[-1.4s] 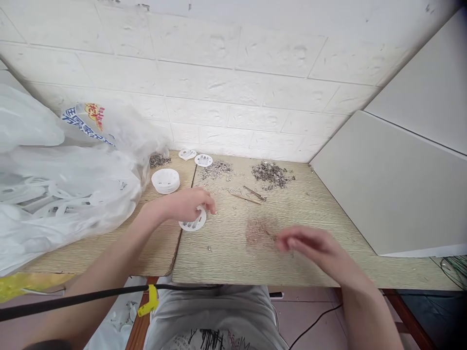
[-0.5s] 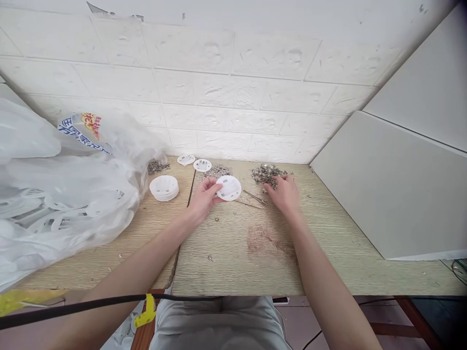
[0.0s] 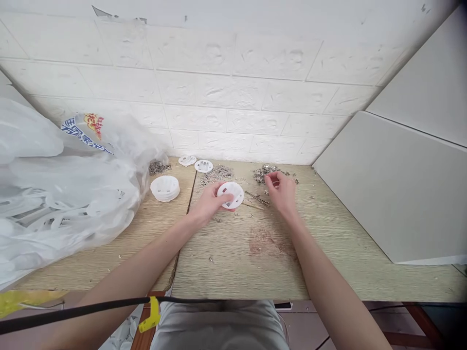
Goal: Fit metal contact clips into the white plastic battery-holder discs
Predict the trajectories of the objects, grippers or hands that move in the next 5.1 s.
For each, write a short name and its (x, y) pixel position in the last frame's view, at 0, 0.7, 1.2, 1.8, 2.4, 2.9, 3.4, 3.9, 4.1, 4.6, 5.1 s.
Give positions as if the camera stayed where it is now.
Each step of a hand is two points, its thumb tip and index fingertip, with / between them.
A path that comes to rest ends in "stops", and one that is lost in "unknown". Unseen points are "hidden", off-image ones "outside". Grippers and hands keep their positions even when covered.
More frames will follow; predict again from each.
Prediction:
small metal contact clip: (267, 177) (241, 186) (234, 189) (237, 190) (234, 190) stops
left hand: (237, 197)/(233, 186) (232, 196)/(234, 192) stops
right hand: (266, 177)/(264, 179) (241, 184)/(243, 187) (240, 189)/(233, 190) (240, 193)/(236, 190) (238, 194)/(233, 192) (234, 192)/(236, 192) (234, 193)/(236, 190) (232, 194)/(233, 193) stops

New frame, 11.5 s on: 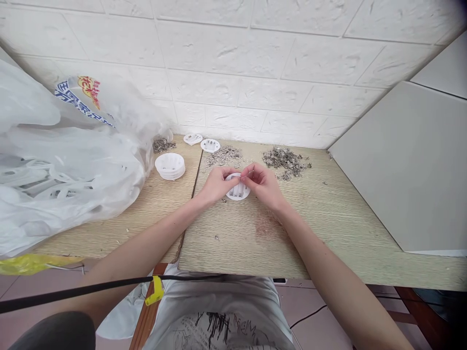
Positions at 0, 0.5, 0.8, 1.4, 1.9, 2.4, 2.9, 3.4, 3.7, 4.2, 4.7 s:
white plastic battery-holder disc: (237, 187) (238, 185) (238, 186) (244, 173) (238, 164) (237, 163) (240, 169) (239, 169) (239, 170) (240, 173) (242, 175)
left hand: (245, 178)/(245, 177) (244, 176)/(246, 176) (245, 177)/(245, 177) (252, 174)/(251, 167) (239, 154)/(240, 165) (235, 150)/(241, 166) (243, 159)/(247, 168) (243, 160)/(246, 166) (245, 161)/(246, 168) (253, 170)/(247, 170) (254, 175)/(245, 170)
right hand: (239, 177)/(242, 178) (243, 172)/(245, 172) (241, 175)/(242, 173) (247, 169)/(248, 169) (247, 174)/(246, 178) (251, 172)/(247, 175) (248, 173)/(243, 174) (248, 172)/(243, 174) (247, 174)/(242, 175) (248, 177)/(243, 182) (249, 179)/(244, 185)

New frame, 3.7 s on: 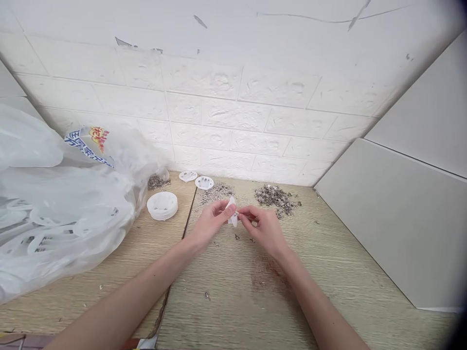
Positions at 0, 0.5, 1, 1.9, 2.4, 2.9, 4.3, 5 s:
white plastic battery-holder disc: (232, 212) (232, 215) (234, 216) (233, 218) (233, 213) (226, 219) (230, 228) (229, 235)
left hand: (237, 205)/(238, 209) (245, 213)/(239, 211) (246, 218)/(238, 210) (246, 220)/(238, 213) (240, 209)/(240, 210) (236, 214)/(233, 211) (232, 218)/(233, 217) (231, 229)/(230, 222)
right hand: (240, 215)/(235, 215) (241, 217)/(237, 223) (242, 219)/(237, 226) (242, 219)/(237, 225) (240, 214)/(235, 214) (237, 215)/(235, 215) (233, 217)/(236, 222) (234, 228)/(237, 227)

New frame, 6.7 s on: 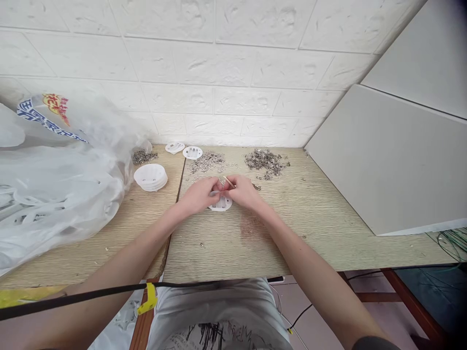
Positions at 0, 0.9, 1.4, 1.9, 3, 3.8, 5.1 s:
left hand: (218, 195)/(219, 193) (219, 186)/(220, 190) (213, 184)/(216, 182) (208, 184)/(212, 183) (211, 184)/(218, 185) (220, 182)/(219, 181) (221, 178)/(222, 177)
right hand: (226, 194)/(229, 192) (230, 180)/(230, 182) (225, 183)/(223, 184) (229, 185)/(230, 185) (224, 185)/(220, 184) (222, 179)/(221, 183) (219, 175)/(222, 181)

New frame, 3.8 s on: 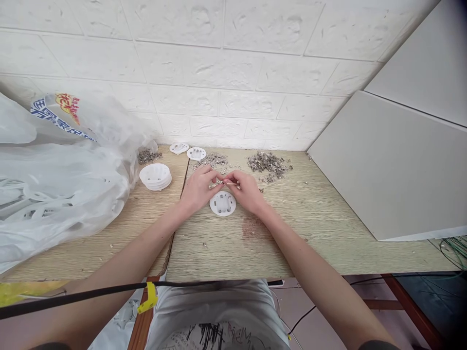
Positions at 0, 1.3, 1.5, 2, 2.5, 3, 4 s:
white plastic battery-holder disc: (223, 203) (223, 203) (223, 203) (223, 203) (223, 196) (235, 180) (228, 180)
thin wooden stick: (228, 181) (226, 177) (227, 178) (232, 184) (233, 180) (235, 177) (238, 171)
left hand: (223, 183)/(222, 182) (224, 179)/(226, 179) (225, 179)/(225, 178) (222, 194)/(224, 186) (224, 185)/(224, 175) (233, 185)/(232, 168) (231, 175)/(237, 174)
right hand: (225, 181)/(224, 184) (223, 176)/(225, 183) (224, 176)/(224, 182) (226, 182)/(229, 186) (226, 179)/(228, 184) (241, 164)/(242, 170) (233, 172)/(238, 180)

